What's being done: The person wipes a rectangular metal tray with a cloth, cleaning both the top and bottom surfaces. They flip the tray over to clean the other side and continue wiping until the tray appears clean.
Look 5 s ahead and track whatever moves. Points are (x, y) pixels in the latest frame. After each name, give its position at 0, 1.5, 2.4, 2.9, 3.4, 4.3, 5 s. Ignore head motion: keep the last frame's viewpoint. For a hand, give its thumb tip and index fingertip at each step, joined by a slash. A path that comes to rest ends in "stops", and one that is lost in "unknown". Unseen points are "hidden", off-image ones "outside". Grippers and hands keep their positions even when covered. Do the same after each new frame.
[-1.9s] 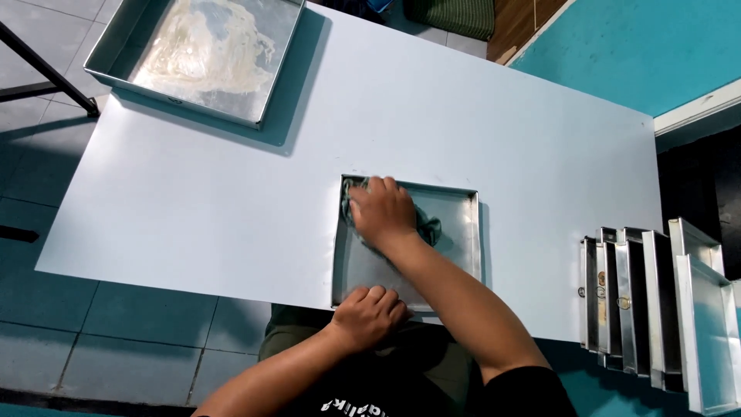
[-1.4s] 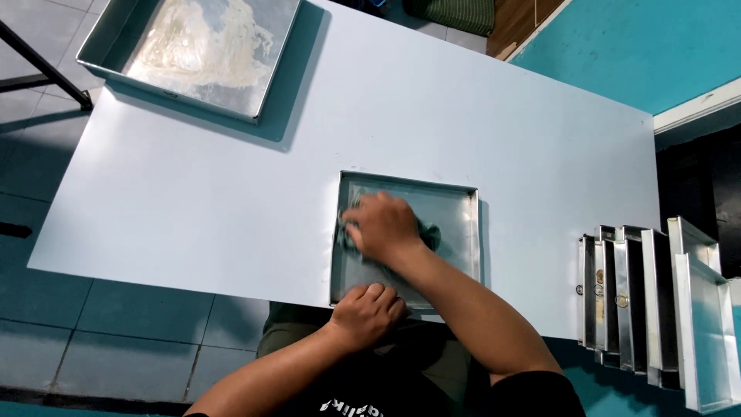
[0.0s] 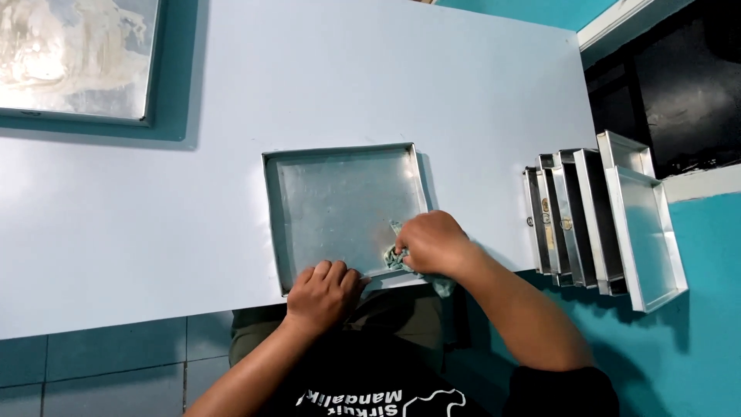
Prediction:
green cleaning cloth: (415, 261) (406, 237) (370, 227) (367, 236) (372, 240) (342, 240) (402, 249)
left hand: (361, 281)/(349, 282) (356, 289)/(348, 285) (358, 288)/(350, 284) (363, 286)/(353, 282) (283, 254)/(274, 253) (279, 254)/(274, 239) (278, 255)/(275, 240)
right hand: (406, 259)/(406, 253) (378, 252)/(378, 257) (340, 229)/(336, 222) (336, 251)/(333, 243) (330, 250)/(329, 239) (305, 276)/(300, 269) (399, 275)/(392, 272)

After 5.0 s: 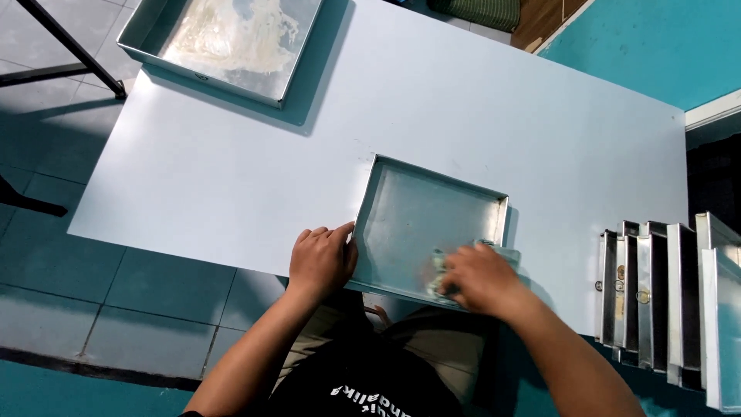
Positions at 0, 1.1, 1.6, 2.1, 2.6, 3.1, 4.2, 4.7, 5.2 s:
green cleaning cloth: (465, 272) (456, 262) (424, 245) (458, 222) (420, 223) (469, 221) (445, 238) (477, 225) (409, 240)
right hand: (456, 296)/(449, 291) (431, 275)/(429, 271) (387, 257)/(388, 253) (435, 198)/(435, 191) (378, 209)/(380, 201) (449, 193)/(450, 188) (412, 233)/(414, 216) (468, 200)/(475, 188) (378, 244)/(377, 225)

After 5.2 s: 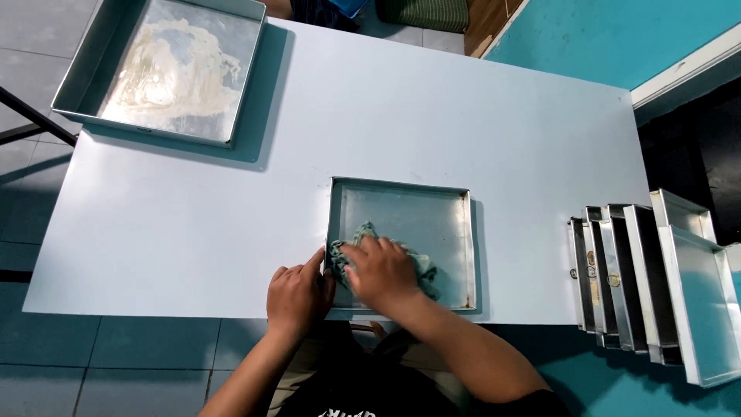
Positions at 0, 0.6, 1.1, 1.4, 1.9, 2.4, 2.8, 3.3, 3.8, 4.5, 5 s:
green cleaning cloth: (380, 259) (414, 264) (416, 226) (418, 259) (376, 251) (367, 248) (374, 204) (370, 233) (423, 217) (394, 250) (370, 257)
right hand: (349, 268)/(346, 249) (378, 257)/(383, 240) (438, 229)/(448, 205) (430, 262)/(430, 243) (363, 276)/(352, 258) (345, 273)/(338, 253) (343, 208)/(342, 195) (342, 241)/(339, 227) (402, 209)/(402, 198) (373, 266)/(369, 249) (353, 283)/(342, 265)

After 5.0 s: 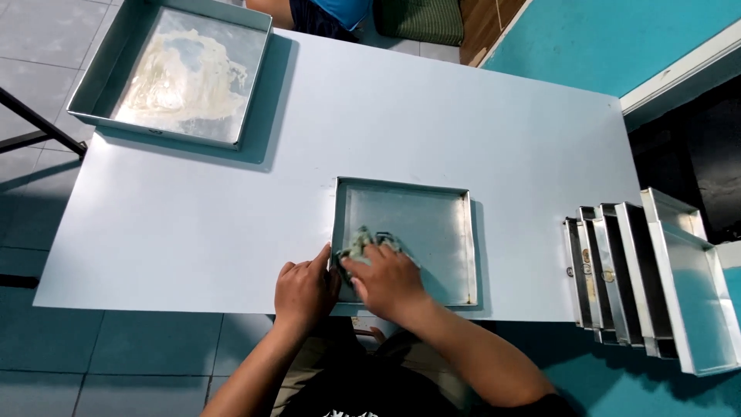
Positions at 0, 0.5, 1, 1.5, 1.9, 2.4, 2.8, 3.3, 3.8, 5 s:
green cleaning cloth: (373, 254) (368, 235) (386, 223) (379, 243) (379, 237) (387, 213) (371, 249) (434, 270) (483, 219) (385, 217)
right hand: (356, 278)/(345, 261) (348, 255)/(342, 243) (370, 237)/(360, 226) (363, 261)/(355, 255) (367, 255)/(361, 251) (375, 223)/(367, 216) (361, 286)/(344, 273) (411, 298)/(418, 301) (459, 224)/(461, 231) (351, 209)/(348, 189)

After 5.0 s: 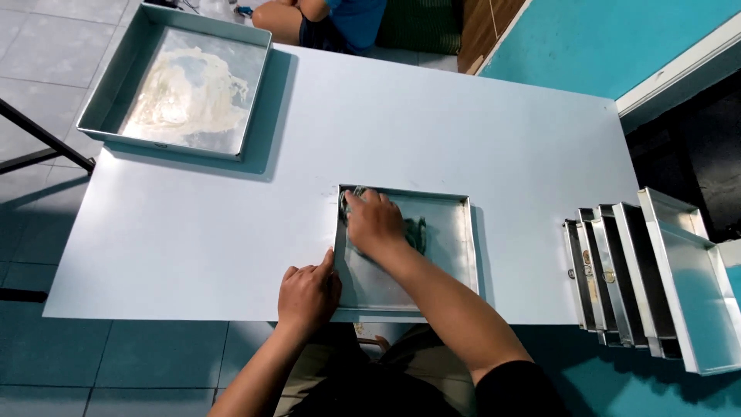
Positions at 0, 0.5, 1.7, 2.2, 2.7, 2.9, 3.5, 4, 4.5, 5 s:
green cleaning cloth: (384, 222) (384, 249) (446, 236) (437, 253) (426, 241) (433, 238) (434, 239) (436, 245) stops
right hand: (352, 216)/(348, 196) (349, 258)/(344, 243) (444, 213)/(446, 208) (413, 238)/(409, 231) (401, 235)/(398, 220) (412, 228)/(412, 215) (411, 229)/(412, 217) stops

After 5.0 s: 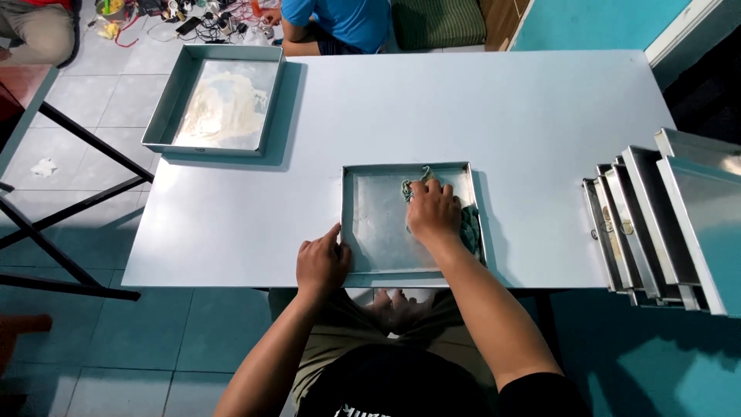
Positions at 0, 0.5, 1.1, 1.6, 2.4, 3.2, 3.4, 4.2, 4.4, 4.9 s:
green cleaning cloth: (440, 215) (441, 214) (440, 211) (397, 232) (390, 206) (413, 239) (448, 240) (427, 230) (451, 217) (393, 225)
right hand: (414, 200)/(416, 192) (414, 201)/(415, 192) (413, 202)/(415, 192) (365, 245)/(358, 237) (356, 204)/(354, 199) (406, 267)/(388, 268) (448, 264)/(433, 268) (398, 239)/(388, 231) (437, 203)/(437, 192) (369, 232)/(362, 221)

